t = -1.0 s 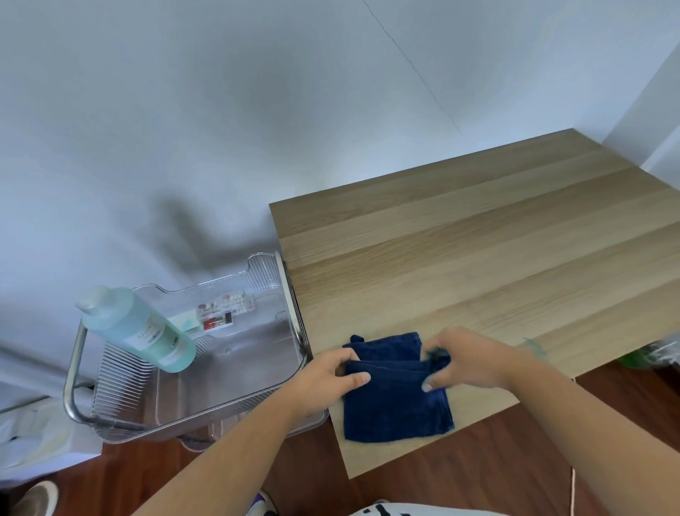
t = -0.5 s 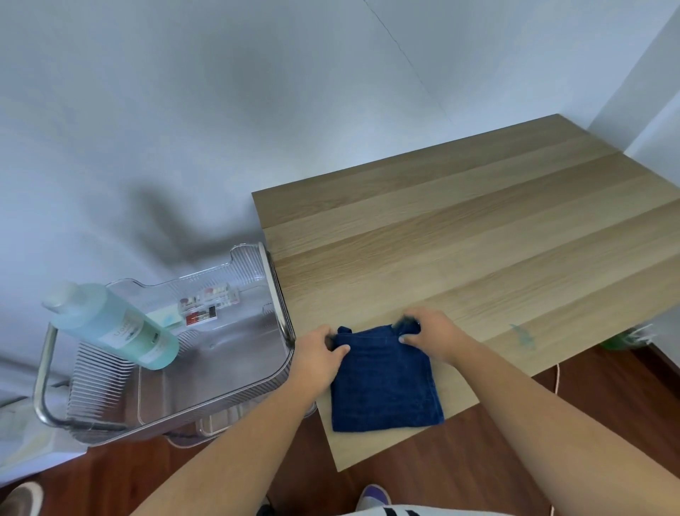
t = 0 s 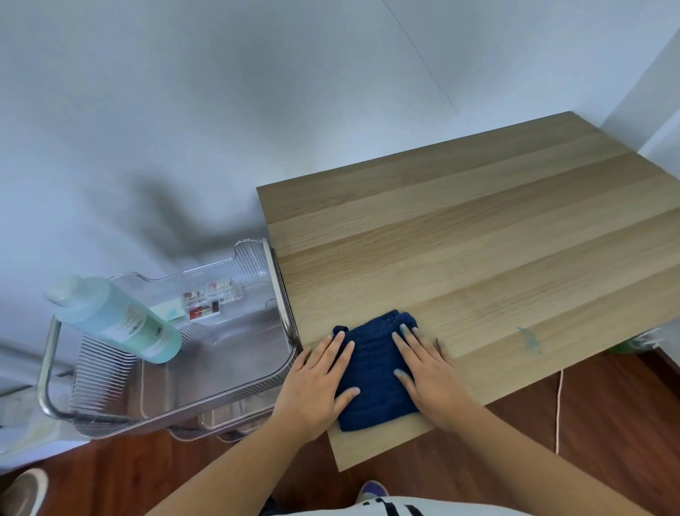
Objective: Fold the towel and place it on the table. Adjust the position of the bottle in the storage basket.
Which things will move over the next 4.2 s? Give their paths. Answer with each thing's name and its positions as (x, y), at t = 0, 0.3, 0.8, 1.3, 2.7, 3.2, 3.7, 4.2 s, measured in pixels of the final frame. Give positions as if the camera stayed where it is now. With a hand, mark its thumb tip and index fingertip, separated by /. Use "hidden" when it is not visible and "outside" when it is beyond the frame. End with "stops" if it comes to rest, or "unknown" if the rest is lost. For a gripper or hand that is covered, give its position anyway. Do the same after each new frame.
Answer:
dark blue towel: (376, 371) (373, 368) (310, 332) stops
light blue plastic bottle: (120, 320) (120, 320) (120, 320) (120, 320) (240, 263) (241, 254) stops
left hand: (359, 385)/(352, 336) (359, 384)/(347, 334) (285, 341)/(278, 307) (73, 336)/(42, 300) (221, 266)/(219, 228) (223, 259)/(212, 221) (190, 355)/(180, 321) (200, 388)/(189, 338)
right hand: (394, 363)/(394, 327) (395, 362)/(391, 325) (348, 303)/(343, 284) (129, 301)/(123, 274) (236, 267)/(238, 227) (238, 262)/(247, 219) (221, 337)/(222, 301) (235, 372)/(227, 329)

